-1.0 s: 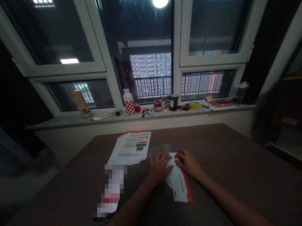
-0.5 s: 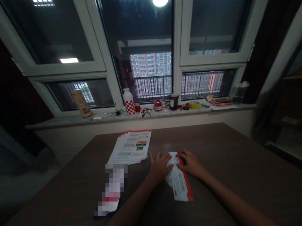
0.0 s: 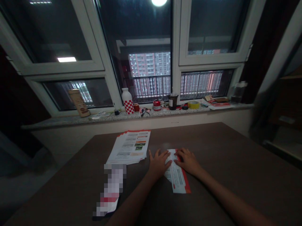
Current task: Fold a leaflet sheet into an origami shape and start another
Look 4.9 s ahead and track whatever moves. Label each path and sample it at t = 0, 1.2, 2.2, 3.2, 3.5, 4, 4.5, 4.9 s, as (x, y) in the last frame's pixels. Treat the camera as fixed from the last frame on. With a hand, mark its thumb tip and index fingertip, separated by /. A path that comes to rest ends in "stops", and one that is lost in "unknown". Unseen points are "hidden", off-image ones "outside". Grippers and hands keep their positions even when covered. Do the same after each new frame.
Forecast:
folded white leaflet with red edge: (176, 171) (176, 164) (173, 159) (176, 166) (177, 168) (177, 169) (180, 173) (180, 173)
left hand: (172, 161)/(171, 153) (173, 166)/(173, 155) (170, 161)/(170, 152) (172, 167)/(170, 153) (173, 170)/(172, 155) (173, 171)/(172, 156) (176, 176)/(175, 159) (177, 177)/(175, 160)
right hand: (176, 161)/(176, 155) (179, 165)/(176, 158) (185, 182)/(177, 160) (179, 164)/(176, 163) (179, 163)/(176, 162) (178, 160)/(174, 158) (179, 159)/(176, 158) (178, 156)/(176, 155)

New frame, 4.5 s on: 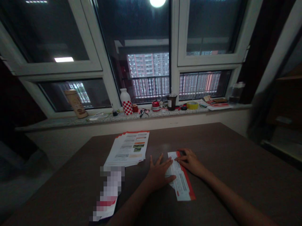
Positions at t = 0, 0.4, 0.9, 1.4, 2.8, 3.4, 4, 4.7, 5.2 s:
folded white leaflet with red edge: (179, 175) (179, 175) (179, 176) (177, 172) (173, 167) (175, 157) (169, 153) (173, 157) (172, 159)
left hand: (176, 178)/(174, 160) (177, 179)/(174, 161) (177, 180)/(175, 161) (173, 174)/(171, 157) (167, 166)/(164, 154) (164, 160)/(161, 150) (156, 154)/(158, 148) (167, 166)/(170, 160) (165, 164)/(167, 162)
right hand: (179, 161)/(175, 159) (178, 157)/(175, 156) (177, 156)/(175, 152) (178, 158)/(176, 150) (178, 161)/(177, 154) (182, 153)/(181, 153) (182, 161)/(176, 158) (179, 164)/(175, 165) (180, 161)/(176, 159)

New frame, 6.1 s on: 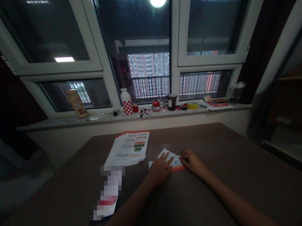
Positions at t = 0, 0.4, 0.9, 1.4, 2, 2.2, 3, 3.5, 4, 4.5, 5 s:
folded white leaflet with red edge: (170, 161) (169, 164) (168, 164) (168, 164) (169, 163) (169, 163) (170, 157) (171, 155) stops
left hand: (171, 168)/(174, 158) (173, 168)/(172, 161) (173, 168)/(176, 160) (173, 168)/(176, 160) (173, 168)/(176, 160) (173, 168)/(173, 160) (170, 165)/(174, 162) (175, 172)/(174, 162) (174, 175)/(174, 162) (177, 170)/(174, 162) (177, 170)/(173, 161)
right hand: (181, 159)/(180, 161) (180, 160)/(177, 159) (181, 159)/(181, 158) (181, 160)/(182, 158) (181, 160)/(181, 159) (182, 160)/(180, 156) (180, 164)/(178, 166) stops

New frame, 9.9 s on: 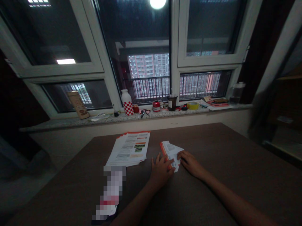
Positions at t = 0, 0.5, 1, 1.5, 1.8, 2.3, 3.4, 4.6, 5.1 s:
left hand: (175, 170)/(174, 161) (172, 165)/(173, 162) (160, 161)/(158, 155) (159, 159)/(159, 158) (159, 160)/(157, 156) (158, 159)/(156, 156) (158, 159)/(160, 157) (159, 160)/(160, 158) (165, 162)/(166, 163)
right hand: (181, 161)/(178, 161) (180, 163)/(176, 162) (190, 159)/(182, 158) (189, 159)/(181, 159) (187, 158)/(181, 158) (187, 159)/(181, 158) (186, 159)/(181, 157) (181, 163)/(177, 160) (176, 163)/(174, 159)

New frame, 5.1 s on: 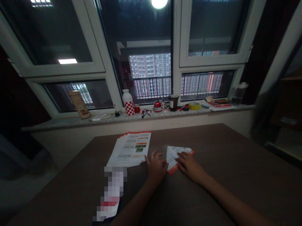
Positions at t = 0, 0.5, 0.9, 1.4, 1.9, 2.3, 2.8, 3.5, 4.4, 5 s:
folded white leaflet with red edge: (176, 158) (175, 156) (170, 156) (165, 158) stops
left hand: (167, 163)/(167, 164) (170, 166)/(173, 165) (173, 168)/(173, 167) stops
right hand: (178, 164)/(175, 160) (181, 164)/(174, 165) (184, 166)/(176, 167) (179, 167)/(179, 169) (179, 166)/(179, 167) (179, 167)/(179, 165) (179, 167)/(177, 166) (181, 167)/(177, 165) stops

